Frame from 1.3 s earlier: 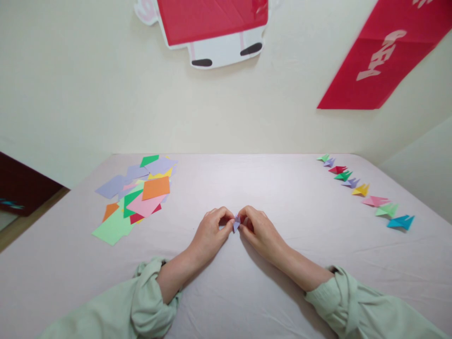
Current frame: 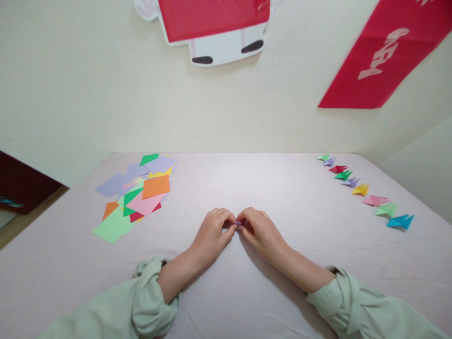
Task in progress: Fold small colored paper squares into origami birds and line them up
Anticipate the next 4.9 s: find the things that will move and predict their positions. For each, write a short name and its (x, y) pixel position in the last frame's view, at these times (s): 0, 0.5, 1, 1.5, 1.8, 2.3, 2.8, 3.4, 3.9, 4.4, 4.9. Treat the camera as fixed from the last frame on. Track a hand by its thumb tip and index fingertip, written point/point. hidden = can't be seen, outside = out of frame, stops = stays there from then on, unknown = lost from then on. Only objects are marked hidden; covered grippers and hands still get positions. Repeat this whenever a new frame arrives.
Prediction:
right hand: (240, 226)/(238, 225) (242, 226)/(238, 223) (246, 225)/(243, 222) (246, 224)/(244, 223) (244, 223)/(242, 227) (248, 224)/(247, 228) (247, 224)/(245, 228) (247, 219)/(243, 219) stops

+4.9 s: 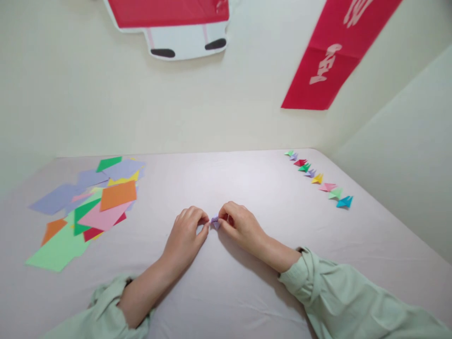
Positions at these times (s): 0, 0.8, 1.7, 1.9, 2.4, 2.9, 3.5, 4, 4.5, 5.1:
lavender origami bird: (215, 222) (361, 206) (286, 160) (283, 159) (280, 152) stops
right hand: (222, 221)/(222, 223) (368, 207)/(368, 210) (292, 161)/(289, 162) (289, 159)/(287, 160) (285, 152)/(283, 153) (287, 157)/(285, 155) (282, 160)/(278, 156) (282, 159)/(278, 156) (278, 155)/(279, 149) (278, 157)/(280, 151)

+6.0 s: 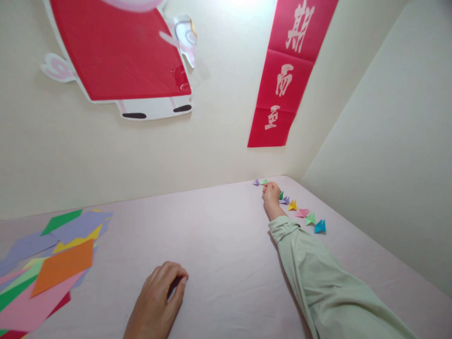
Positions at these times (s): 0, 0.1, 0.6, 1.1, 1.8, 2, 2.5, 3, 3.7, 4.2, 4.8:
orange paper square: (64, 266) (64, 266) (64, 266) (64, 266) (70, 267) (69, 265) (61, 261) (115, 264) (188, 269) (184, 276) (181, 270)
left hand: (186, 279)/(185, 283) (186, 279)/(185, 284) (184, 279)/(186, 284) (169, 283)/(173, 281) (80, 277)/(59, 261) (68, 277)/(61, 262) (59, 270)/(56, 261) unknown

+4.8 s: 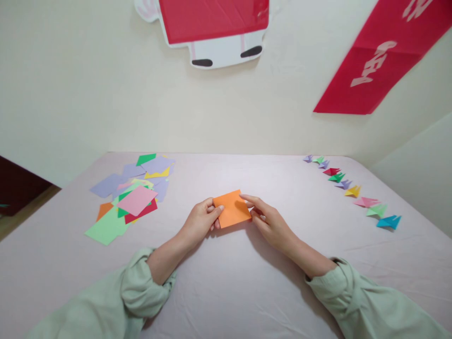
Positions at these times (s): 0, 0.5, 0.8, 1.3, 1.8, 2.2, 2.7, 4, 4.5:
left hand: (226, 206)/(224, 211) (219, 207)/(223, 205) (229, 218)/(226, 219) (226, 216)/(221, 220) (223, 215)/(220, 217) (223, 215)/(220, 217) (223, 215)/(220, 215) (242, 245)/(244, 223) (243, 245)/(242, 222)
right hand: (254, 214)/(240, 198) (247, 217)/(239, 220) (247, 216)/(244, 223) (246, 216)/(247, 219) (245, 214)/(247, 216) stops

